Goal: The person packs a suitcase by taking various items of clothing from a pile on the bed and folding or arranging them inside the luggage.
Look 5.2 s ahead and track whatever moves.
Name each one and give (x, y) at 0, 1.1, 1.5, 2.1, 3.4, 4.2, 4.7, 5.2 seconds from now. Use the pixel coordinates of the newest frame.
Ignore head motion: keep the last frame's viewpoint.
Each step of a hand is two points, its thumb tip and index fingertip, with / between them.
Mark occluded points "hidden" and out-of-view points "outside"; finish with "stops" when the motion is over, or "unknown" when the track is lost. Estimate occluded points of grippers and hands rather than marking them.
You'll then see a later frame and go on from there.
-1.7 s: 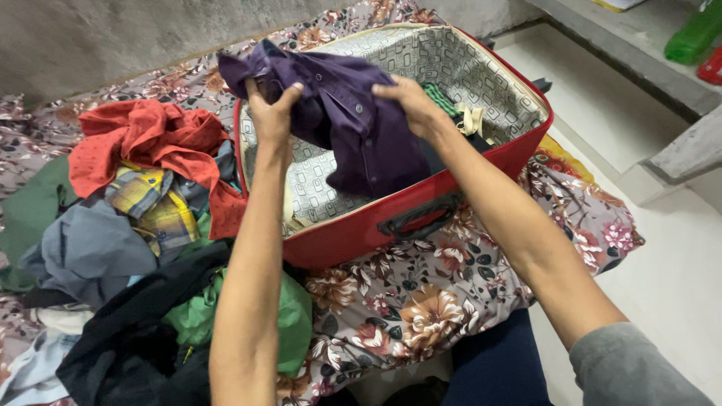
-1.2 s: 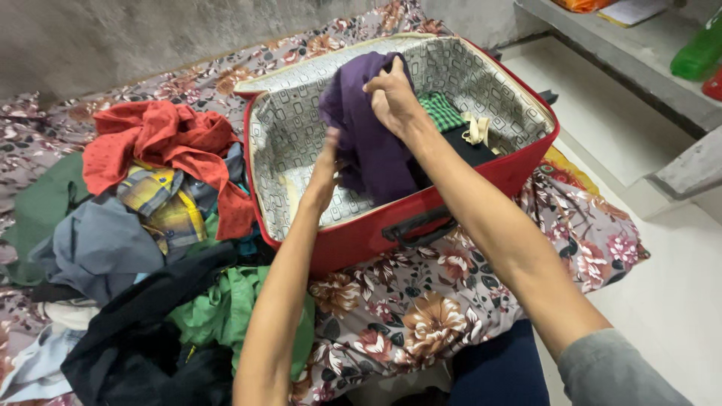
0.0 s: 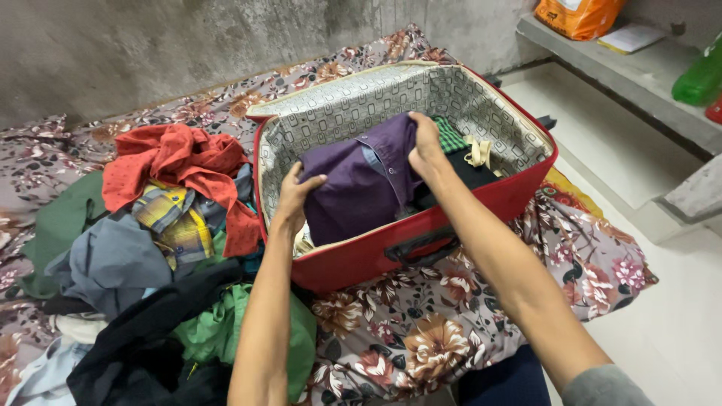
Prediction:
purple button-up shirt: (359, 180) (332, 172) (341, 162) (344, 177) (362, 186) (328, 189) (352, 180) (348, 183)
left hand: (325, 179)/(307, 156) (292, 158)/(305, 147) (291, 167)/(321, 171) (312, 160)/(302, 164) (327, 186)/(299, 155) (285, 159)/(283, 146) (331, 172)/(317, 157) (323, 176)/(312, 162)
right hand: (405, 115)/(402, 114) (359, 165)/(354, 157) (371, 86)/(355, 82) (365, 137)/(360, 130) (344, 158)/(340, 138) (362, 173)/(352, 162) (350, 141)/(350, 128) (376, 156)/(372, 159)

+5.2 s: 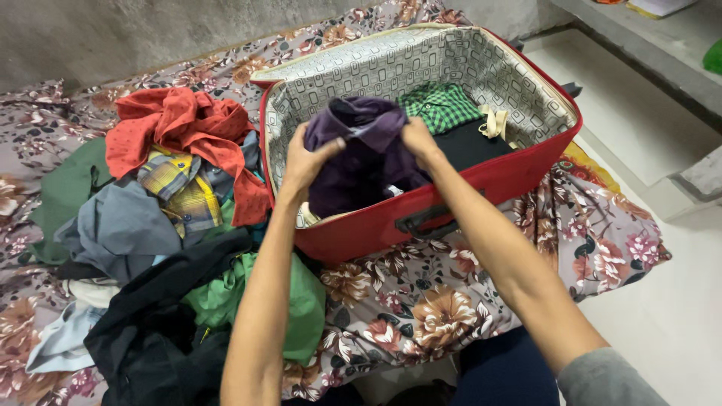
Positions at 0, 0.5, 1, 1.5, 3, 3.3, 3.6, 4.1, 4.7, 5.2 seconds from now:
purple button-up shirt: (361, 156) (361, 163) (362, 161) (348, 144) (361, 150) (368, 151) (358, 145) (367, 140) (360, 163) (354, 163)
left hand: (336, 146)/(325, 131) (313, 151)/(313, 147) (326, 162)/(325, 148) (319, 136)/(337, 140) (355, 165)/(311, 123) (342, 169)/(330, 129) (326, 152)/(316, 125) (333, 160)/(308, 127) (323, 152)/(308, 133) (318, 147)/(301, 135)
right hand: (390, 128)/(385, 131) (402, 125)/(387, 129) (393, 157)/(376, 117) (377, 148)/(375, 104) (379, 141)/(372, 130) (387, 122)/(379, 115) (385, 116)/(376, 110) (401, 102)/(396, 98) (377, 145)/(375, 134) (375, 160)/(368, 142)

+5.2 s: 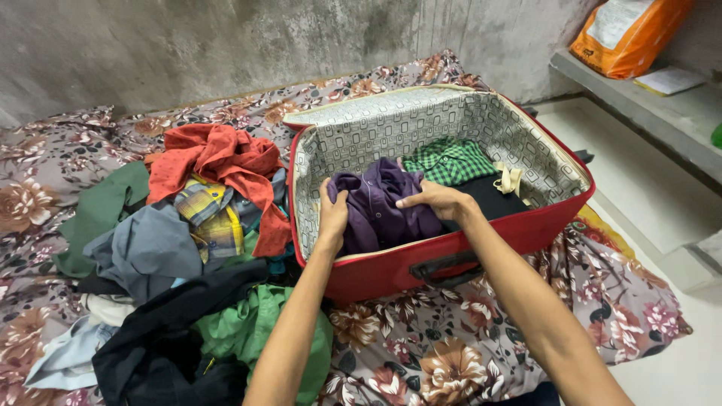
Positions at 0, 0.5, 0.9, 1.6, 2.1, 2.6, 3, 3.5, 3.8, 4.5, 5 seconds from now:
purple button-up shirt: (378, 206) (399, 199) (365, 184) (385, 191) (375, 197) (379, 200) (374, 196) (386, 204) (388, 201) (393, 195) (370, 190)
left hand: (346, 188)/(330, 175) (386, 221)/(360, 182) (315, 150)/(329, 146) (369, 194)/(329, 170) (357, 189)/(326, 170) (320, 174)/(327, 173) (357, 182)/(309, 156) (339, 174)/(309, 187) (360, 223)/(322, 182) (367, 205)/(363, 190) (348, 152)/(345, 134)
right hand: (400, 206)/(394, 188) (407, 177)/(410, 171) (383, 193)/(384, 158) (404, 158)/(397, 166) (385, 171)/(380, 168) (420, 150)/(416, 150) (414, 182)/(425, 146) (429, 150)/(420, 151) (419, 164)/(434, 135) (422, 130)/(422, 135) (410, 207)/(414, 157)

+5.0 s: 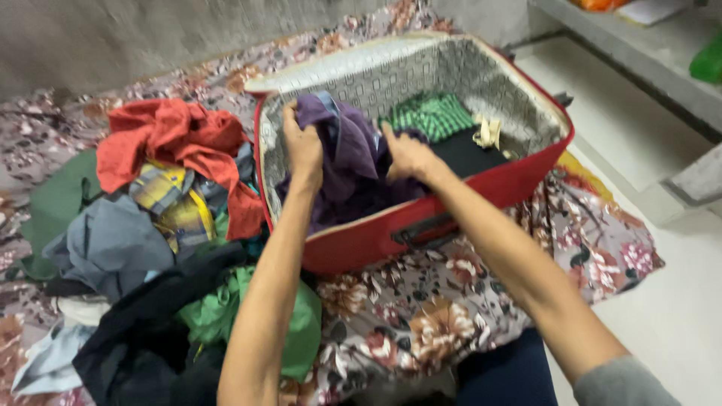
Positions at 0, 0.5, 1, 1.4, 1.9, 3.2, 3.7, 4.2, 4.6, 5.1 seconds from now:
purple button-up shirt: (344, 160) (366, 156) (362, 157) (353, 172) (366, 132) (357, 155) (362, 156) (354, 169) (362, 153) (364, 161)
left hand: (314, 121)/(309, 102) (338, 153)/(315, 134) (312, 165)/(305, 147) (324, 147)/(321, 116) (362, 179)/(343, 150) (311, 139)/(304, 131) (308, 143)/(301, 140) (315, 130)/(328, 132) (354, 185)/(310, 141) (364, 162)/(336, 131)
right hand: (388, 174)/(388, 120) (410, 97)/(403, 93) (420, 88)/(418, 90) (371, 143)/(365, 120) (407, 62)/(380, 64) (402, 153)/(408, 107) (413, 111)/(424, 118) (386, 160)/(382, 123) (400, 120)/(398, 118) (388, 115)/(381, 129)

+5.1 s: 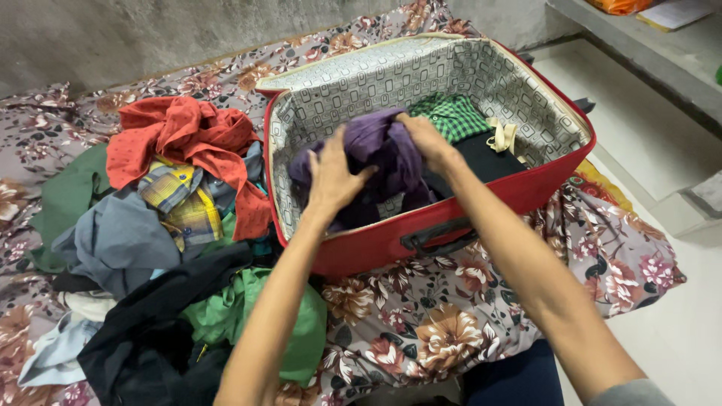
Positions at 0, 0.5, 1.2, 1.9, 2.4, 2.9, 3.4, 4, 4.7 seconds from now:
purple button-up shirt: (370, 164) (352, 145) (360, 112) (366, 109) (347, 120) (346, 134) (318, 118) (64, 101) (77, 166)
left hand: (370, 165)/(342, 132) (330, 110)/(326, 102) (335, 125)/(328, 112) (344, 150)/(341, 141) (313, 137)/(333, 123) (310, 142)/(317, 125) (278, 132)/(286, 113) outside/(0, 104) outside
right hand: (396, 117)/(388, 131) (376, 161)/(367, 141) (387, 115)/(370, 126) (406, 90)/(395, 88) (395, 111)/(383, 99) (387, 119)/(375, 108) (361, 103)/(349, 97) (106, 71)/(82, 78) (72, 138)/(59, 151)

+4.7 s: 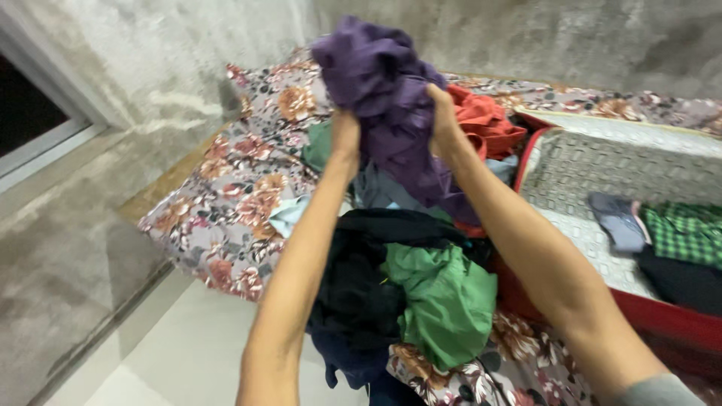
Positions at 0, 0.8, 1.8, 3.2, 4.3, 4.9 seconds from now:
purple button-up shirt: (389, 107) (429, 162) (400, 214) stops
green checked shirt: (685, 232) (685, 232) (685, 232) (695, 205) (609, 197) (599, 199)
left hand: (349, 94)/(345, 80) (421, 188)/(408, 146) (492, 196)/(491, 164) (546, 226)/(543, 217) (635, 206)/(619, 191) (552, 174)/(544, 162)
right hand: (423, 89)/(404, 93) (496, 134)/(496, 131) outside (679, 210)/(673, 204) (619, 188)/(615, 188) (680, 196)/(666, 203)

